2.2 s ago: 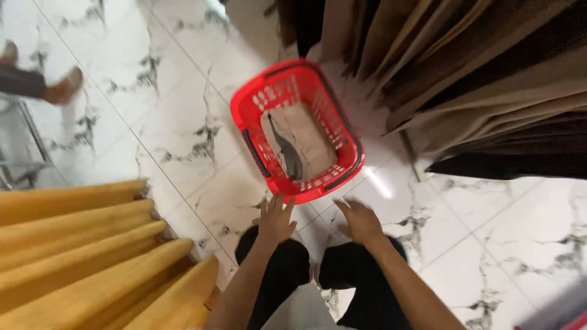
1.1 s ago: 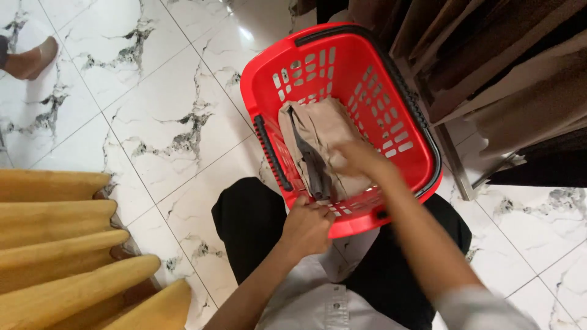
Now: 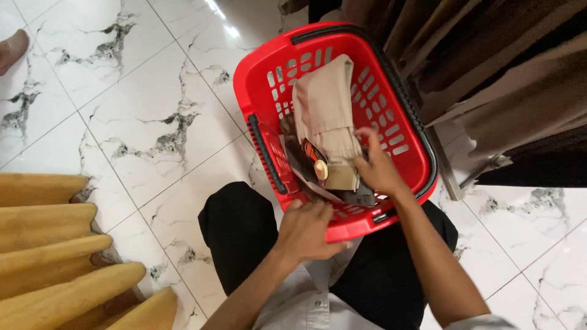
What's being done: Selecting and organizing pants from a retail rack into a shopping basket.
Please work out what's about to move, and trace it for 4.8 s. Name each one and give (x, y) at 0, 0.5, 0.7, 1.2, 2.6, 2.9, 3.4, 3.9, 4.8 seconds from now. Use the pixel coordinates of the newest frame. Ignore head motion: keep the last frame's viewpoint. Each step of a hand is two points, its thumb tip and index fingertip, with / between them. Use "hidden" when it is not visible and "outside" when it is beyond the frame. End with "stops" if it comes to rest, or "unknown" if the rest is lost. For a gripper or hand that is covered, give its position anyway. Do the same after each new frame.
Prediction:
beige pants: (327, 119) (328, 112) (329, 114) (334, 140) (355, 143) (346, 129) (335, 119) (332, 119) (349, 136)
dark grey pants: (358, 194) (358, 194) (358, 194) (321, 165) hidden hidden hidden (339, 153) (323, 159)
left hand: (346, 242)/(330, 214) (354, 200)/(346, 136) (361, 183)/(338, 131) (324, 166)/(300, 138) (288, 138)/(299, 126) (278, 151)/(294, 142) (302, 97)/(306, 97) (368, 192)/(362, 194) (314, 176)/(327, 154)
right hand: (353, 162)/(350, 133) (358, 163)/(349, 138) (355, 166)/(356, 123) (333, 209)/(327, 146) (368, 196)/(372, 203) (378, 165)/(388, 175) (356, 190)/(353, 174) (373, 163)/(376, 135) (359, 184)/(346, 182)

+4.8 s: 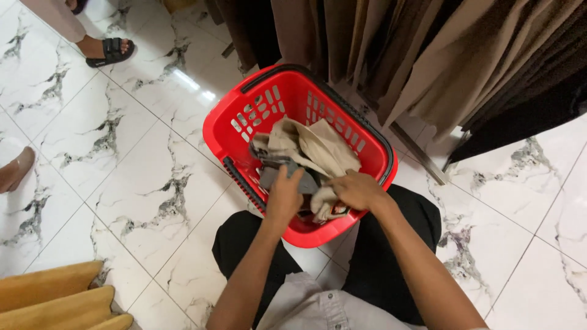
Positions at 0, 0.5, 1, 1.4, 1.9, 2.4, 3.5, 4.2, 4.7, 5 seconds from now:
beige pants: (321, 151) (336, 133) (348, 121) (352, 122) (357, 117) (343, 131) hidden (288, 99) stops
olive-grey pants: (273, 170) (265, 144) (272, 158) (286, 161) (279, 138) (234, 103) (319, 167) (308, 167) (258, 54) hidden
dark grey pants: (301, 176) (301, 106) (318, 148) (337, 170) (336, 175) (319, 188) hidden (456, 124) stops
left hand: (297, 193)/(302, 170) (309, 154)/(306, 157) (343, 202)/(340, 207) (305, 198)/(272, 159) (296, 165)/(293, 155) (224, 137)/(213, 125) (314, 239)/(295, 222) (309, 219)/(259, 197) (194, 157)/(184, 146) unknown
right hand: (333, 187)/(325, 189) (339, 184)/(346, 190) (322, 174)/(337, 139) (359, 160)/(357, 160) (362, 162)/(364, 164) (345, 176)/(354, 175) (358, 177)/(352, 191) (347, 146)/(352, 140) (324, 35)/(323, 16) unknown

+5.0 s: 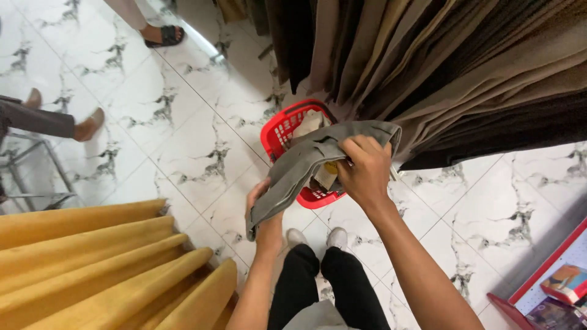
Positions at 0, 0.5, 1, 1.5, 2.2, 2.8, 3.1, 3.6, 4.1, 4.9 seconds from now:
olive-grey pants: (312, 158) (321, 196) (396, 232) outside outside outside outside outside outside outside
left hand: (286, 191)/(263, 178) (270, 192)/(268, 178) (325, 205)/(310, 186) outside outside outside outside outside outside outside
right hand: (335, 154)/(340, 152) (403, 209)/(402, 194) (582, 252)/outside outside outside outside unknown

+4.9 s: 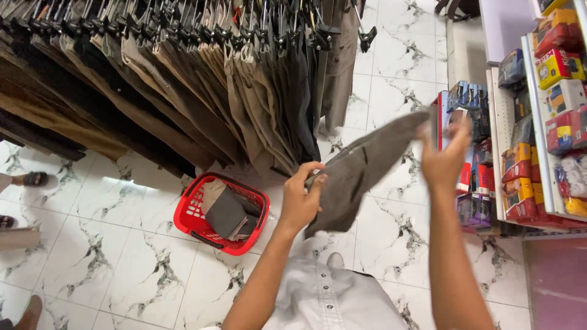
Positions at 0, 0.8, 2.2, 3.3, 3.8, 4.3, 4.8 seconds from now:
olive-grey pants: (353, 174) (334, 190) (307, 191) (270, 175) (258, 170) (265, 166) (290, 174)
left hand: (322, 176)/(323, 169) (333, 162)/(336, 144) (290, 158)/(301, 162) (222, 127)/(229, 130) (198, 115)/(201, 120) (189, 111)/(194, 118) (242, 113)/(244, 121)
right hand: (421, 128)/(453, 119) (348, 173)/(359, 166) (354, 216)/(354, 217) (342, 192)/(336, 195) (335, 209)/(332, 207) (349, 205)/(344, 204) (375, 205)/(367, 204)

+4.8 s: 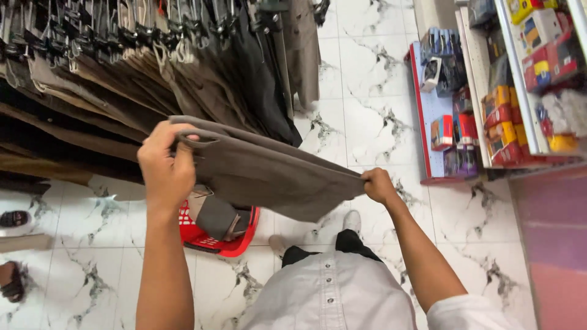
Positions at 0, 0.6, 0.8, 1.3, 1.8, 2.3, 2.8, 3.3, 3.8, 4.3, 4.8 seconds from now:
olive-grey pants: (271, 174) (374, 167) (379, 179) (374, 178) (340, 165) (319, 169) (304, 157) (268, 145) (274, 137) (284, 133) (324, 118)
left hand: (193, 128)/(198, 137) (360, 140)/(373, 128) (372, 143)/(375, 118) (379, 157)/(368, 135) (255, 185)/(258, 180) (189, 156)/(221, 173) (164, 148)/(204, 162) (159, 136)/(169, 147) (283, 141)/(266, 125) (298, 144)/(289, 131) (324, 126)/(320, 122)
right hand: (366, 182)/(357, 183) (369, 153)/(372, 145) (375, 147)/(377, 128) (375, 96)/(383, 115) (398, 69)/(403, 96) (379, 84)/(386, 111) (373, 77)/(377, 111) (331, 82)/(345, 109) (316, 78)/(332, 108) (325, 69)/(342, 95) (346, 53)/(367, 78)

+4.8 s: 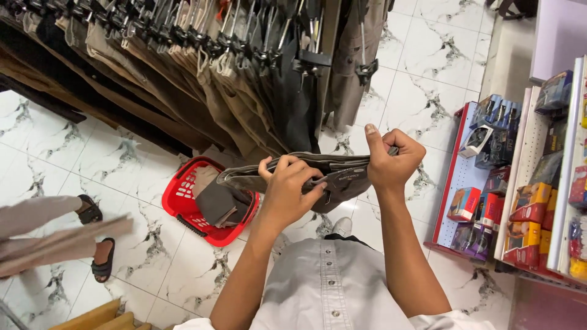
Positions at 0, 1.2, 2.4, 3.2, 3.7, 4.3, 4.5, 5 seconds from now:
olive-grey pants: (326, 179) (355, 176) (319, 159) (316, 157) (320, 147) (323, 158) (322, 156) (323, 161)
left hand: (324, 185)/(321, 179) (345, 173)/(354, 173) (311, 167)/(317, 160) (305, 155)/(307, 165) (318, 158)/(322, 162) (325, 152)/(321, 139) (323, 148)/(321, 136) (330, 154)/(322, 144)
right hand: (370, 125)/(382, 157) (406, 121)/(417, 153) (368, 103)/(375, 138) (361, 124)/(364, 155) (376, 115)/(373, 144) (364, 112)/(369, 140) stops

